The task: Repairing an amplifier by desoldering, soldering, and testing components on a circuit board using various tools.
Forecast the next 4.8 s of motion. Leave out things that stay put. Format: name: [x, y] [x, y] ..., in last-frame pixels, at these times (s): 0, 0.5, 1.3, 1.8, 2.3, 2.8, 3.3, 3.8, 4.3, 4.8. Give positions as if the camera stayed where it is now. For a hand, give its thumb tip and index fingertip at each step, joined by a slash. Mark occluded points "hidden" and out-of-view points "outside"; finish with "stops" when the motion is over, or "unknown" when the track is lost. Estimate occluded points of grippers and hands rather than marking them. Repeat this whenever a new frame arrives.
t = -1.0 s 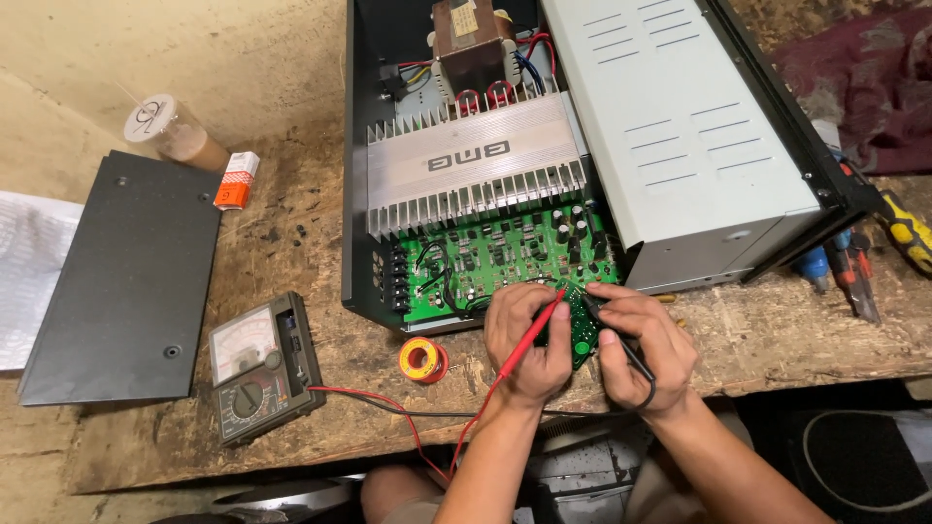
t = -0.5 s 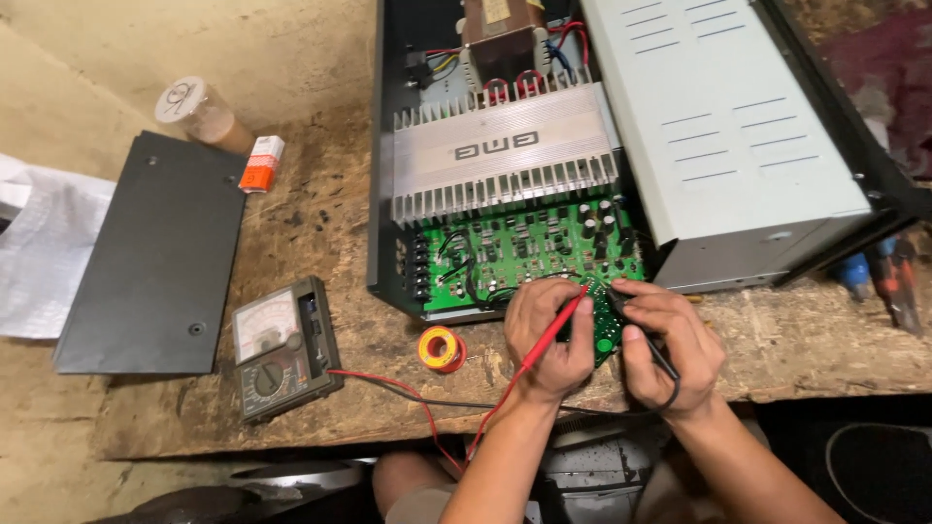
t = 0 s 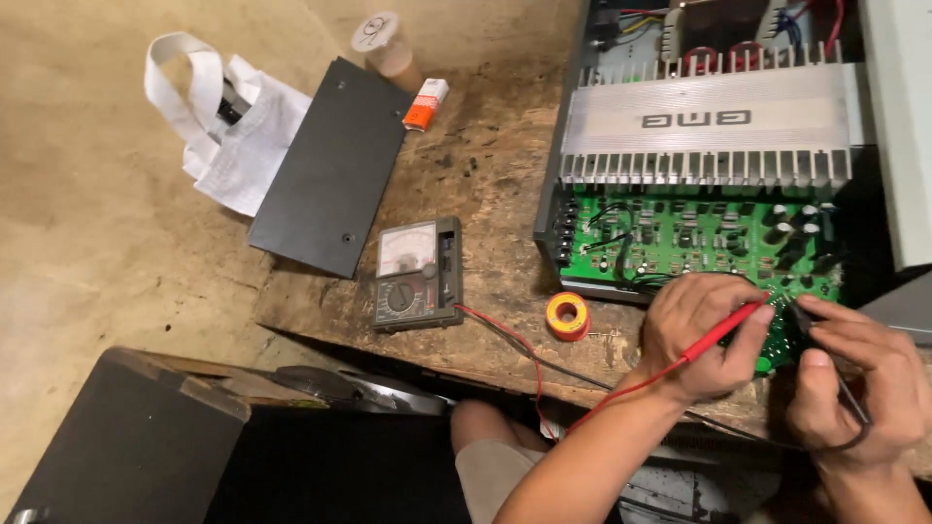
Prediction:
red multimeter probe: [722, 329] [716, 333] [723, 330] [722, 327] [724, 325] [727, 325] [728, 329] [705, 320] stops
right hand: [822, 347]/[821, 336] [823, 349]/[816, 336] [824, 336]/[818, 338] [817, 336]/[806, 331] [830, 337]/[816, 329] [834, 332]/[818, 324] [837, 332]/[819, 323] [823, 331]/[806, 325] [824, 333]/[809, 329] [814, 352]/[798, 348]

